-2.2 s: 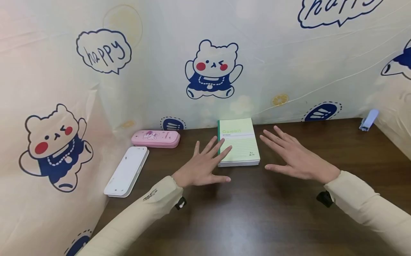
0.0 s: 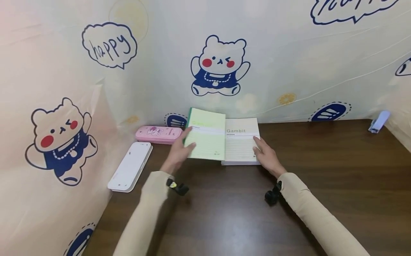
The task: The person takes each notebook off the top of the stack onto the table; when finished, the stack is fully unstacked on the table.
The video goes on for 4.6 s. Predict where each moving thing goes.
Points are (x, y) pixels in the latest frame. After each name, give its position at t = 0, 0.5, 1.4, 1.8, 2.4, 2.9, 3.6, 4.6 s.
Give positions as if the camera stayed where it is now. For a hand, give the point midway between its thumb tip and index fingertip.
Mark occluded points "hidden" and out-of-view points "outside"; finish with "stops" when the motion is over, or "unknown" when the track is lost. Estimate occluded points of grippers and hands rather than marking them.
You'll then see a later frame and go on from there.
green Gambit notebook: (206, 134) (202, 143) (201, 146) stops
grey Gambit notebook: (241, 140) (241, 140) (241, 140) (241, 140) (242, 139) (246, 139) (268, 142) (289, 142)
left hand: (188, 135) (184, 142) (217, 136) (222, 138) (219, 137) stops
right hand: (249, 142) (249, 141) (249, 140) (249, 140) (252, 140) (258, 141) (277, 141) (296, 143)

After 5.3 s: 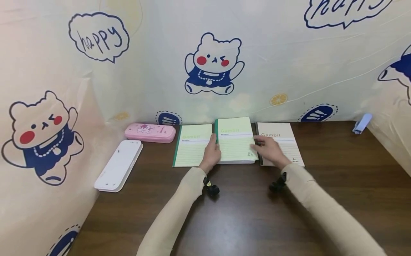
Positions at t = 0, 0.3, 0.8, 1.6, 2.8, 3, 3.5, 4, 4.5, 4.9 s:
green Gambit notebook: (236, 139) (236, 139) (234, 138) (239, 128) (315, 139) (329, 141) (325, 146) stops
right hand: (247, 140) (240, 143) (239, 138) (244, 129) unknown

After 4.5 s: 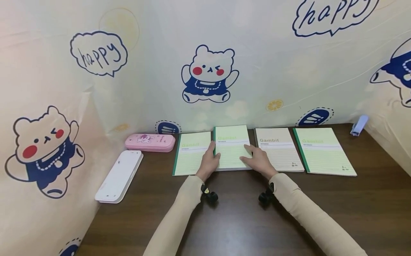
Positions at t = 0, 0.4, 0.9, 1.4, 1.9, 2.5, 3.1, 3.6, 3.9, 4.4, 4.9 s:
green Gambit notebook: (232, 146) (232, 146) (233, 146) (233, 144) (211, 142) (188, 210) (190, 213) (196, 215) stops
left hand: (210, 146) (210, 146) (212, 144) (216, 140) (189, 139) (163, 205) (168, 214) (194, 144) (213, 141) (216, 144) (212, 144)

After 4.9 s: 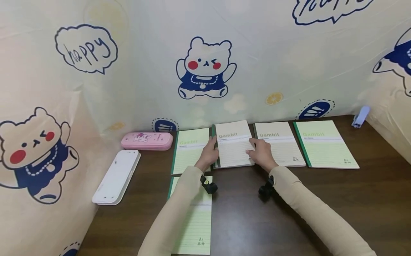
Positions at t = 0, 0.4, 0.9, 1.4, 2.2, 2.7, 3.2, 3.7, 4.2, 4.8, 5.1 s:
grey Gambit notebook: (234, 144) (233, 142) (250, 136) (261, 199) (245, 208) stops
green Gambit notebook: hidden hidden (234, 145) (234, 145) (234, 145) (234, 145) (234, 145) (236, 142) (235, 140) (291, 156) (321, 199)
right hand: (243, 144) (238, 140) (256, 138) (268, 197) (250, 212) (240, 152) (236, 147) (239, 145) (237, 137) (296, 156) (327, 194)

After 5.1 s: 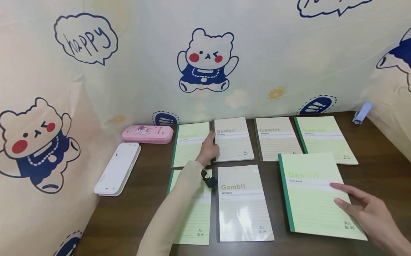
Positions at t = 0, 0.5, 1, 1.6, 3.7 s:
green Gambit notebook: (319, 194) (303, 200) stops
right hand: (325, 189) (308, 200) (283, 161) (236, 142) unknown

